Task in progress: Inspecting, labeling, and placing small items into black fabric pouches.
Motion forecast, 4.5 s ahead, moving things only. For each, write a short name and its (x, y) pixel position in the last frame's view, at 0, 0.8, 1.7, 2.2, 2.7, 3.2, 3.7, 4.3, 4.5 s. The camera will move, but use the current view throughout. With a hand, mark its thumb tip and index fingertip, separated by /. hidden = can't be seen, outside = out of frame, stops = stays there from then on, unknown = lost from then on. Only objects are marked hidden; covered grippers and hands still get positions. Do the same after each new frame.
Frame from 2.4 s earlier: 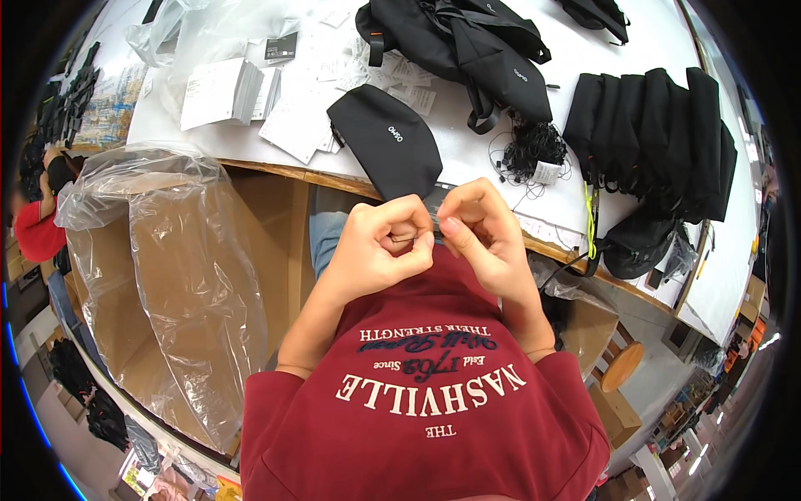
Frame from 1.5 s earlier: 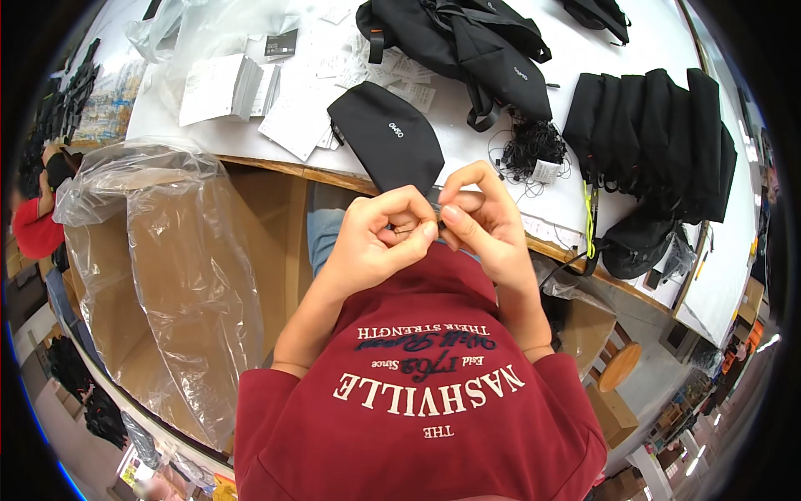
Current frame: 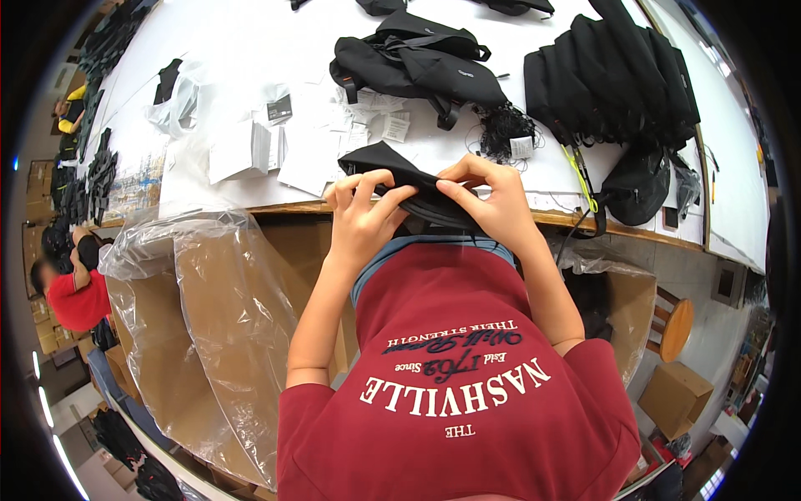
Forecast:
black zip pouch: (413, 188) (425, 200) (399, 260) (425, 258) (426, 259) (449, 212) (445, 236) (448, 200) (447, 189)
black hang tag: hidden hidden (506, 234) (534, 163) (466, 154) (471, 175) hidden hidden hidden
left hand: (397, 209)/(409, 193) (398, 244)/(415, 231) (379, 270)/(373, 267) (406, 278)/(397, 273) (408, 279)/(400, 273) (416, 247)/(418, 231) (425, 224)/(423, 215) (414, 152)/(402, 143) (421, 190)/(415, 165)
right hand: (444, 184)/(447, 181) (454, 181)/(457, 178) (508, 249)/(513, 246) (535, 157)/(534, 164) (478, 144)/(462, 161) (467, 186)/(477, 186) (463, 255)/(476, 237) (480, 243)/(492, 229) (478, 234)/(480, 214)

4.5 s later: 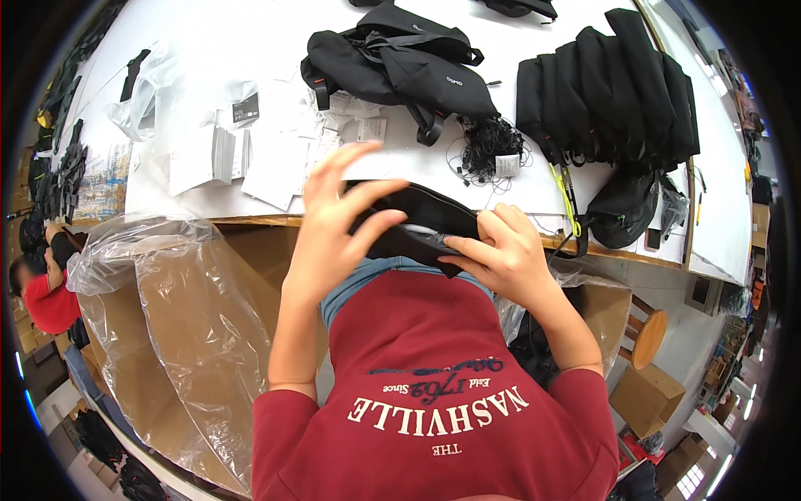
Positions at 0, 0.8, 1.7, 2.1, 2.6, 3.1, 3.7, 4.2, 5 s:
black zip pouch: (419, 225) (376, 195) (429, 256) (427, 259) (386, 228) (362, 217) (393, 233) (404, 258) (409, 225)
left hand: (390, 217)/(384, 189) (372, 215)/(372, 191) (434, 249)/(444, 218) (424, 207)/(439, 186) (357, 161)/(380, 164) (331, 166)/(343, 158) (314, 156)/(288, 135) (334, 238)/(340, 197) (353, 223)/(349, 205)
right hand: (451, 263)/(454, 243) (451, 232)/(438, 223) (467, 217)/(466, 202) (467, 210)/(471, 198) (419, 285)/(419, 275) (420, 292)/(411, 268) (441, 263)/(429, 218) (448, 260)/(424, 221) (462, 219)/(458, 200)

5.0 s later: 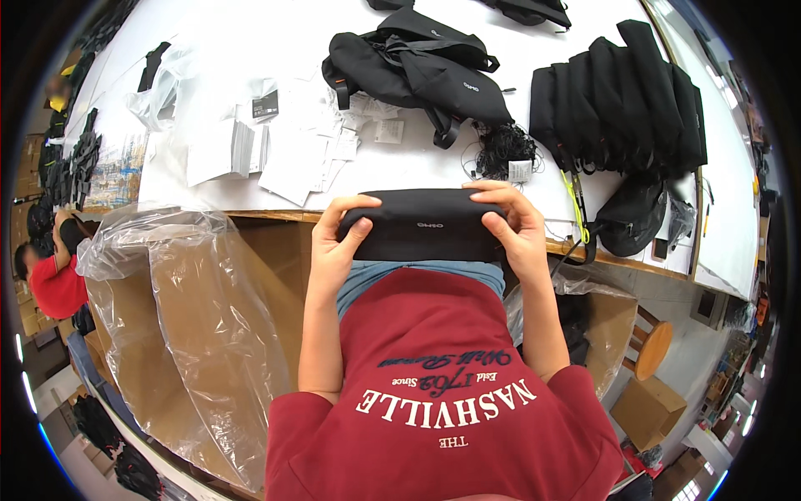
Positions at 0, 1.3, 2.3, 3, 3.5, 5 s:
black zip pouch: (425, 225) (547, 108) stops
black hang tag: hidden hidden (308, 157) (291, 156) (409, 265) (412, 244)
thin black tag string: hidden hidden (562, 168) (580, 171) (576, 185) (434, 236)
left hand: (372, 220)/(370, 202) (428, 254)/(430, 237) (333, 167)/(283, 140) (318, 154)/(268, 131) (407, 283)/(399, 215) (418, 253)/(411, 232)
right hand: (477, 222)/(474, 203) (584, 162)/(589, 155) (576, 175)/(577, 173) (582, 179)/(588, 176) (568, 191)/(576, 183) (438, 244)/(438, 235)

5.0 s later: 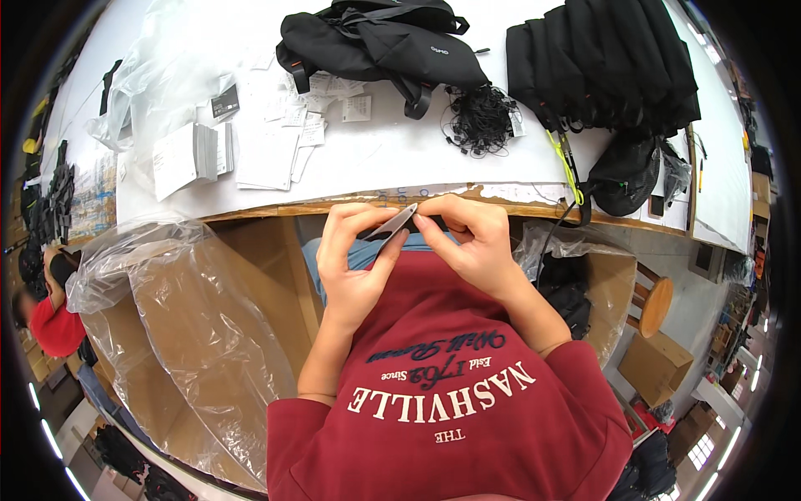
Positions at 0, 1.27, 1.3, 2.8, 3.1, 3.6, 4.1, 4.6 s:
black hang tag: (393, 224) (409, 201) (409, 202) (447, 167) (449, 174) (442, 167) (452, 165) (450, 207)
thin black tag string: (416, 213) (403, 230) (403, 230) (406, 201) (416, 208) (444, 201) (444, 211) hidden
left hand: (401, 232)/(389, 211) (397, 180)/(399, 181) (400, 170)/(402, 170) (406, 166)/(411, 163) (418, 182)/(425, 187) (432, 202)/(430, 211) (435, 208)/(425, 199) (448, 240)/(440, 236)
right hand: (421, 220)/(419, 211) (420, 223)/(424, 226) (421, 222)/(425, 225) (456, 189)/(463, 178) (474, 185)/(477, 175) (455, 201)/(451, 179) (450, 210)/(449, 187) (440, 168)/(445, 152)

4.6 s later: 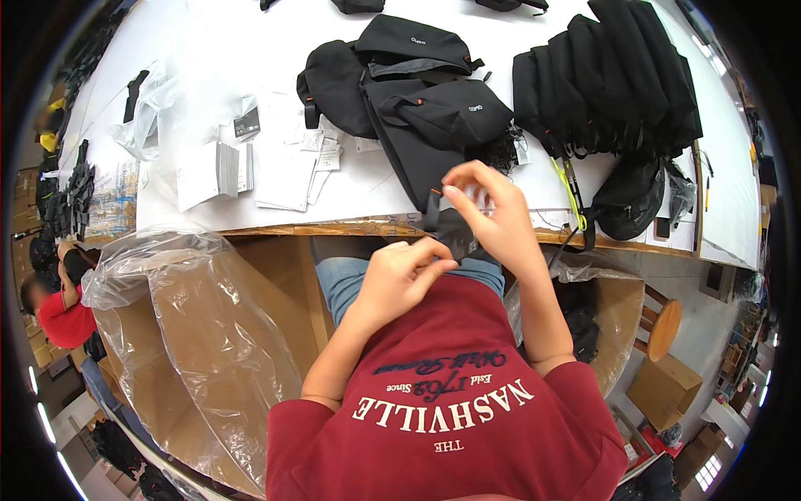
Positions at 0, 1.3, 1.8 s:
black hang tag: (454, 234) (449, 279) (450, 281)
black zip pouch: (419, 169) (407, 220) (407, 222)
left hand: (451, 266)/(444, 261) (408, 248)/(414, 233) (408, 249)/(416, 233)
right hand: (445, 198)/(450, 182) (473, 238)/(466, 224) (472, 235)/(466, 222)

